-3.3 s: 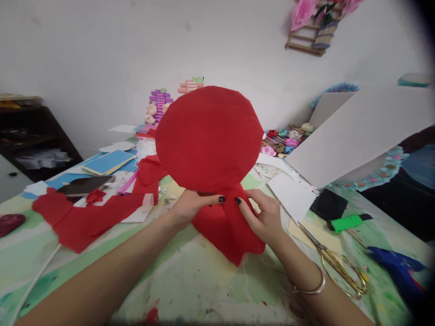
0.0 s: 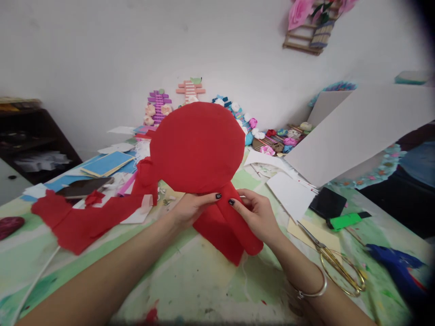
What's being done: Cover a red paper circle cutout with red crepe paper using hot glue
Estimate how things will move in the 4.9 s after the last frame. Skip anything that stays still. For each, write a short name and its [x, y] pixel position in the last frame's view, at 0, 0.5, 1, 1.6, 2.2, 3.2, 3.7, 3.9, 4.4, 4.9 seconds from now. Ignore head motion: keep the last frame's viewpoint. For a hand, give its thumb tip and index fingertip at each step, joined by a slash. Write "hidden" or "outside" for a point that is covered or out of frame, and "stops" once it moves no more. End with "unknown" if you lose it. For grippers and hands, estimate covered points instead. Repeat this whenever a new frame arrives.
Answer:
red paper circle with white handle: [198, 149] [197, 151] [202, 154] [195, 152] [213, 162] [203, 167] [219, 164] [239, 177] [232, 189] [231, 187]
rectangular red crepe paper piece: [237, 220] [239, 219] [237, 225] [240, 227] [229, 223] [225, 237] [205, 240] [194, 241] [190, 250] [195, 255]
left hand: [221, 195]/[222, 185] [222, 193]/[224, 181] [222, 197]/[222, 182] [218, 199]/[218, 193] [218, 195]/[217, 192] [216, 192]/[227, 196] [222, 201]/[221, 204] [223, 207]/[222, 205] [219, 221]/[219, 214] [199, 228]/[208, 212]
right hand: [232, 200]/[226, 197] [229, 207]/[226, 197] [227, 218]/[223, 203] [232, 218]/[224, 204] [223, 211]/[222, 197] [224, 217]/[219, 210] [221, 206]/[221, 217] [222, 205]/[225, 218] [229, 212]/[223, 209] [231, 199]/[228, 204]

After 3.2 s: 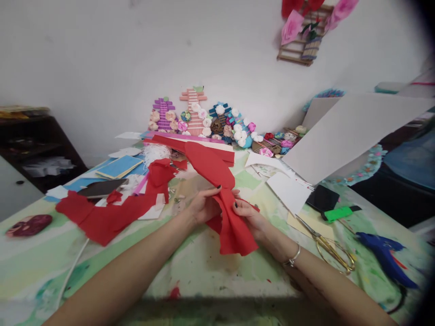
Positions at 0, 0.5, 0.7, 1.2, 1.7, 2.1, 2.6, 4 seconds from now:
red paper circle with white handle: [211, 167] [225, 163] [243, 174] [237, 185] [235, 184] [240, 171] [228, 172] [221, 184]
rectangular red crepe paper piece: [233, 226] [215, 230] [206, 231] [202, 239] [206, 244] [205, 236] [200, 254] [322, 299]
left hand: [224, 189]/[233, 192] [229, 196]/[228, 199] [230, 201]/[228, 200] [227, 214]/[226, 209] [209, 220]/[215, 208] [205, 215]/[207, 205] [202, 232]/[206, 230] [243, 217]/[229, 223]
right hand: [232, 209]/[227, 204] [229, 201]/[228, 211] [229, 199]/[232, 211] [235, 206]/[229, 204] [236, 196]/[233, 200] [247, 192]/[244, 190] [235, 196]/[238, 180] [329, 271]/[313, 265]

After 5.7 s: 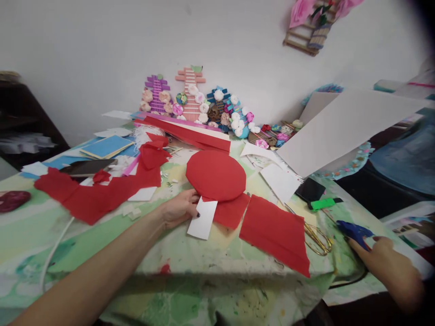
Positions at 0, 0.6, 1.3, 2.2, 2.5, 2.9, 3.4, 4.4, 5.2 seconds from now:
left hand: [199, 219]/[213, 194] [177, 211]/[180, 204] [216, 225]/[205, 217] [216, 232]/[209, 217] [214, 232]/[207, 220] [214, 232]/[207, 220] [210, 231]/[206, 219] [209, 229]/[205, 217] [208, 229]/[204, 215]

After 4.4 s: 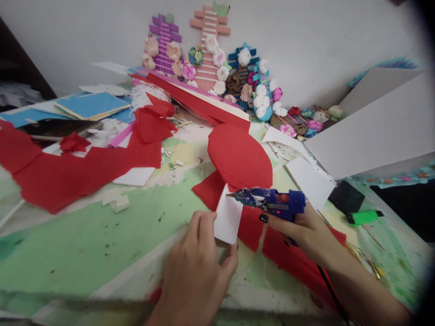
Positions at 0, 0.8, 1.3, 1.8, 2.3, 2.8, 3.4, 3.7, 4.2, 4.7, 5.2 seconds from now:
blue hot glue gun: [275, 202] [274, 197] [272, 198] [268, 205] [267, 203] [266, 207] [267, 206] [269, 202] [267, 208] [266, 214] [266, 215]
left hand: [223, 239]/[219, 223] [221, 239]/[218, 220] [221, 237]/[204, 198] [220, 237]/[203, 197] [220, 237]/[206, 197] [220, 236]/[207, 197] [222, 237]/[207, 197] [223, 236]/[206, 197] [224, 238]/[207, 197] [223, 237]/[203, 196] [222, 237]/[202, 196]
right hand: [261, 214]/[257, 206] [261, 208]/[265, 209] [262, 211]/[270, 215] [258, 220]/[267, 222] [259, 216]/[274, 228] [259, 223]/[272, 233] [259, 223]/[272, 230] [261, 218]/[274, 229] [260, 224]/[265, 226] [259, 231]/[268, 237] [259, 234]/[265, 239]

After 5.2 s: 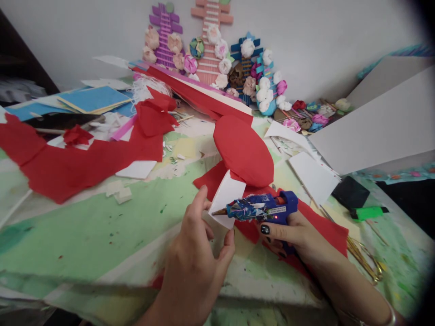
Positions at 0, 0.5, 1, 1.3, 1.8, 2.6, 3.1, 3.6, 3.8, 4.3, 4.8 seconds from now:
blue hot glue gun: [268, 208] [269, 202] [278, 188] [277, 206] [277, 217] [286, 205] [283, 199] [281, 199] [281, 198] [292, 200] [296, 200]
right hand: [259, 225]/[266, 231] [261, 219]/[267, 223] [264, 200]/[266, 208] [266, 219]/[276, 225] [265, 234]/[272, 235] [267, 218]/[275, 222] [265, 210]/[267, 212] unknown

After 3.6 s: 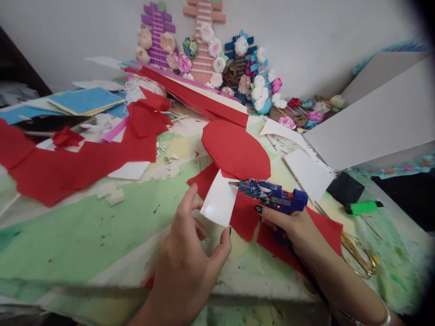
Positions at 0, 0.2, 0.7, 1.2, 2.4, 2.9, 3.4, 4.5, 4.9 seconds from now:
blue hot glue gun: [274, 196] [273, 195] [284, 197] [289, 196] [283, 193] [267, 183] [281, 191] [287, 201] [290, 210]

